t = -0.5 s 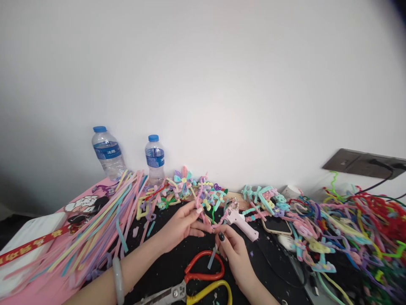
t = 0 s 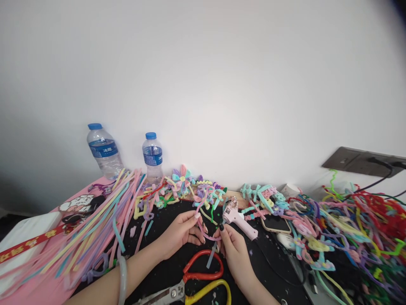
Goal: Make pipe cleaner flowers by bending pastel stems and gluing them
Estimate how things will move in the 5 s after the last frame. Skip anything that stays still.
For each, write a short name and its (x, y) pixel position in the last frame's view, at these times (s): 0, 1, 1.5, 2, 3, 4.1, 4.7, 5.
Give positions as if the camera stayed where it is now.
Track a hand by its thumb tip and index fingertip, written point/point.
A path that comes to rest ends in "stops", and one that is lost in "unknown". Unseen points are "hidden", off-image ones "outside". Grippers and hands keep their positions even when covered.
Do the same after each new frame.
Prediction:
long pink pipe cleaner: (141, 237) (141, 237) (141, 237) (133, 242) (121, 241) (222, 251) (230, 254) (233, 257)
left hand: (201, 215)/(202, 226) (140, 194)/(135, 203) (158, 197)/(156, 200) (156, 189)/(156, 200) (151, 192)/(146, 202) (198, 214)/(198, 224) (202, 217)/(200, 227) (202, 220)/(201, 230)
right hand: (220, 226)/(215, 239) (224, 225)/(220, 245) (224, 226)/(220, 245) (223, 225)/(220, 245) (222, 226)/(220, 245) (212, 240)/(217, 257) (211, 240)/(216, 253) (211, 239)/(211, 253)

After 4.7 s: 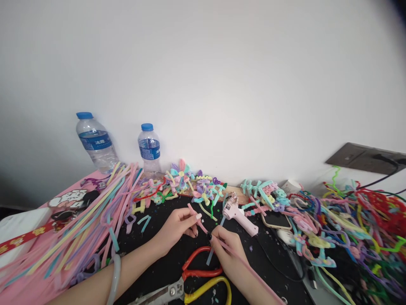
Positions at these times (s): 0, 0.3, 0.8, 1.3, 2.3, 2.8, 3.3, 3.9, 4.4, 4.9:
long pink pipe cleaner: (233, 255) (237, 260) (244, 267) (250, 265) (259, 247) (266, 248) (247, 227) (236, 212) (247, 216) (248, 216)
left hand: (201, 214)/(200, 224) (202, 217)/(200, 227) (204, 222)/(203, 233) (206, 230)/(203, 240) (205, 227)/(202, 237) (208, 242)/(198, 250) (207, 264)/(194, 263) (210, 262)/(198, 258) (206, 240)/(204, 242) (205, 240)/(199, 246)
right hand: (211, 237)/(216, 250) (211, 236)/(211, 250) (211, 236)/(211, 250) (211, 235)/(212, 250) (208, 238)/(208, 249) (212, 234)/(216, 254) (206, 243)/(203, 259) (215, 232)/(219, 251) (220, 228)/(222, 245) (220, 227)/(222, 242)

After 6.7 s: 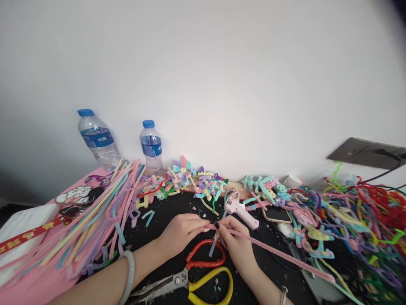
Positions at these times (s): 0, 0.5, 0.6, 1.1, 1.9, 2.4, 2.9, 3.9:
long pink pipe cleaner: (264, 247) (260, 241) (259, 240) (260, 240) (260, 247) (259, 253) (261, 251) (259, 246)
left hand: (206, 228)/(212, 227) (205, 224)/(201, 230) (205, 224)/(200, 230) (205, 223)/(202, 229) (206, 224)/(202, 233) (205, 221)/(199, 231) (205, 218)/(198, 232) (208, 219)/(202, 232)
right hand: (217, 223)/(218, 230) (216, 222)/(217, 226) (215, 223)/(217, 227) (216, 222)/(217, 225) (216, 224)/(217, 231) (217, 223)/(217, 239) (219, 221)/(218, 235) (216, 220)/(217, 235)

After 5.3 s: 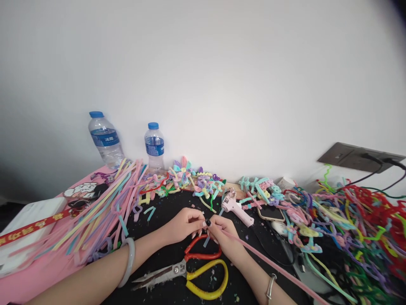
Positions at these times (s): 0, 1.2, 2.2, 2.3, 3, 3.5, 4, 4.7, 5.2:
long pink pipe cleaner: (257, 252) (252, 235) (236, 244) (232, 241) (216, 247) (217, 248) (216, 248) (227, 250) (226, 252)
left hand: (209, 224)/(203, 232) (204, 211)/(199, 221) (201, 205)/(204, 209) (201, 204)/(203, 209) (204, 211)/(205, 217) (205, 213)/(205, 219) (204, 214)/(204, 220) (206, 219)/(207, 222) (206, 217)/(205, 225)
right hand: (208, 221)/(212, 237) (216, 215)/(219, 230) (212, 220)/(208, 219) (215, 216)/(210, 216) (211, 219)/(212, 226) (212, 218)/(213, 226) (213, 216)/(214, 226) (224, 210)/(225, 223) (222, 211)/(224, 224)

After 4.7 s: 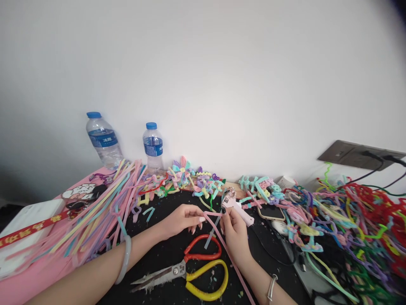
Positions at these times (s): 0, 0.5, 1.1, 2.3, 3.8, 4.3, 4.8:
long pink pipe cleaner: (227, 251) (225, 252) (222, 252) (224, 211) (225, 248) stops
pale pink hot glue gun: (233, 205) (233, 205) (233, 205) (243, 199) (232, 207) stops
left hand: (205, 219)/(207, 222) (206, 218)/(204, 226) (206, 220)/(205, 227) (187, 193)/(188, 199) (201, 206)/(202, 213) (201, 205)/(201, 213) (198, 203)/(200, 209)
right hand: (224, 210)/(225, 223) (221, 211)/(223, 224) (224, 210)/(224, 223) (241, 202)/(240, 197) (222, 212)/(221, 220) stops

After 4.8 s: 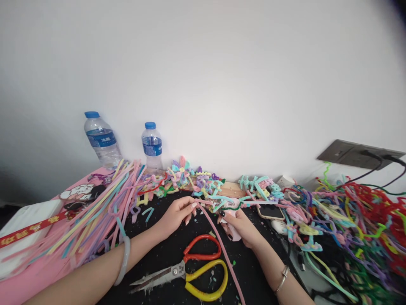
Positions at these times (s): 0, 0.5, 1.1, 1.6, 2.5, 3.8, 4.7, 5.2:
long pink pipe cleaner: (223, 248) (222, 247) (219, 245) (214, 243) stops

